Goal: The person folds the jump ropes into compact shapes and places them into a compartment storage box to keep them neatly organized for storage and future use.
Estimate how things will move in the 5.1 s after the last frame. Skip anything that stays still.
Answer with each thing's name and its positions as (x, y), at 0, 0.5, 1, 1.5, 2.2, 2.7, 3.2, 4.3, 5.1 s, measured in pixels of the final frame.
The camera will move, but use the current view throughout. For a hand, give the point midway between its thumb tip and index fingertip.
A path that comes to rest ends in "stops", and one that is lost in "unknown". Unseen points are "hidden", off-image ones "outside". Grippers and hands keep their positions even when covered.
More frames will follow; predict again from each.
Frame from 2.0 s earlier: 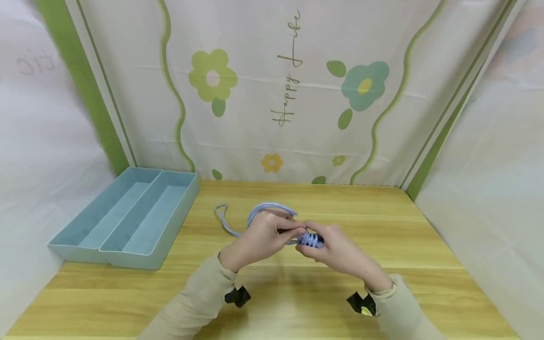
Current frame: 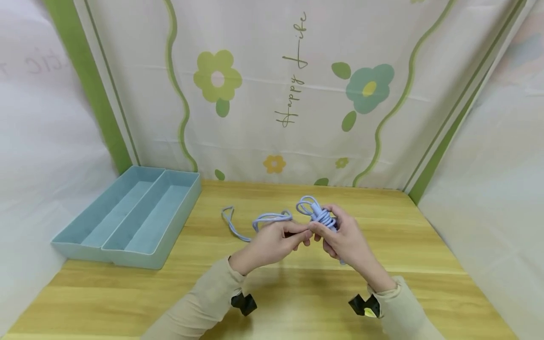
light blue jump rope: (324, 218) (330, 218) (342, 214) (343, 214) (346, 212) (339, 214) (335, 218) (325, 233) (310, 251)
left hand: (314, 238) (316, 239) (306, 230) (299, 229) (301, 228) (298, 223) (300, 225) (294, 227) (301, 241)
right hand: (312, 222) (315, 220) (328, 215) (328, 215) (332, 213) (326, 219) (321, 222) (310, 239) (297, 262)

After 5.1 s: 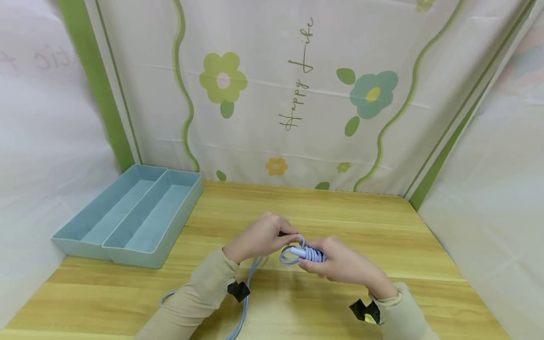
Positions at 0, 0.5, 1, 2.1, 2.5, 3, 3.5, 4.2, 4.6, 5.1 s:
light blue jump rope: (311, 254) (308, 252) (318, 234) (321, 228) (321, 225) (323, 227) (326, 224) (330, 225) stops
left hand: (302, 244) (305, 245) (312, 236) (310, 235) (310, 235) (312, 235) (316, 239) (314, 237) (308, 240) (307, 244)
right hand: (298, 265) (297, 257) (310, 236) (312, 232) (307, 226) (311, 229) (317, 226) (320, 226) stops

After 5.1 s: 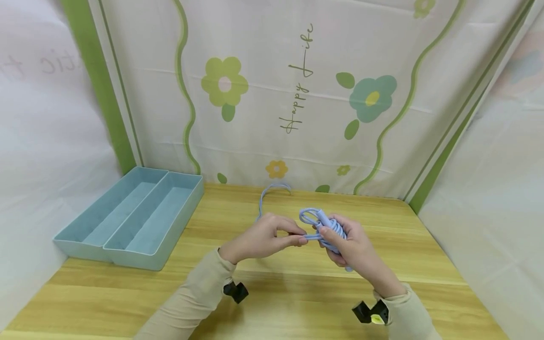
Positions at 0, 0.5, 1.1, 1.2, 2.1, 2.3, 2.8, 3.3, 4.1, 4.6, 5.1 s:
light blue jump rope: (332, 230) (338, 228) (324, 240) (323, 245) (327, 241) (323, 247) (324, 248) (320, 258) (310, 259) (323, 231) (323, 230)
left hand: (307, 245) (309, 247) (295, 252) (294, 254) (299, 239) (299, 240) (294, 240) (294, 237) (300, 240) (312, 234) (311, 235)
right hand: (319, 232) (325, 231) (314, 245) (313, 250) (319, 249) (314, 254) (313, 254) (310, 264) (298, 253) (315, 227) (322, 227)

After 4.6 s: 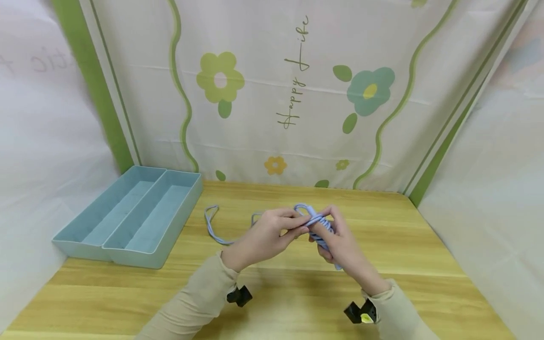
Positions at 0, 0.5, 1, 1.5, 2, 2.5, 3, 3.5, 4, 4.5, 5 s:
light blue jump rope: (321, 226) (321, 225) (323, 231) (325, 229) (332, 225) (334, 222) (338, 222) (340, 221) (334, 229) (334, 231) (326, 239)
left hand: (310, 229) (310, 230) (314, 239) (314, 237) (307, 237) (303, 235) (301, 238) (301, 238) (299, 235) (296, 231) (294, 228)
right hand: (314, 222) (320, 222) (319, 222) (318, 224) (322, 224) (326, 223) (329, 221) (332, 220) (326, 228) (327, 231) (319, 239)

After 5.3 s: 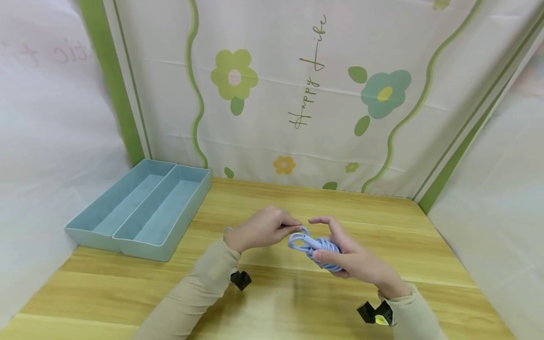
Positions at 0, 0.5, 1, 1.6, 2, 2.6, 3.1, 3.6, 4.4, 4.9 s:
light blue jump rope: (324, 250) (316, 256) (313, 249) (331, 227) (332, 226) (336, 231) (338, 232) (349, 224) (334, 241) (322, 253)
left hand: (302, 231) (304, 231) (306, 238) (318, 227) (316, 231) (324, 238) (326, 240) (309, 237) (302, 231) (304, 231)
right hand: (313, 238) (301, 242) (300, 244) (322, 222) (323, 224) (325, 226) (328, 226) (337, 219) (320, 229) (307, 237)

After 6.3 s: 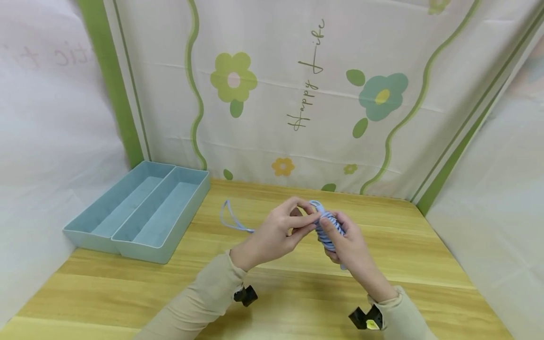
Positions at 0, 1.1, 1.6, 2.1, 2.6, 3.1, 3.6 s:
light blue jump rope: (329, 230) (335, 232) (339, 229) (338, 229) (341, 227) (340, 230) (340, 236)
left hand: (318, 225) (322, 234) (324, 232) (322, 231) (319, 232) (313, 235) (300, 241)

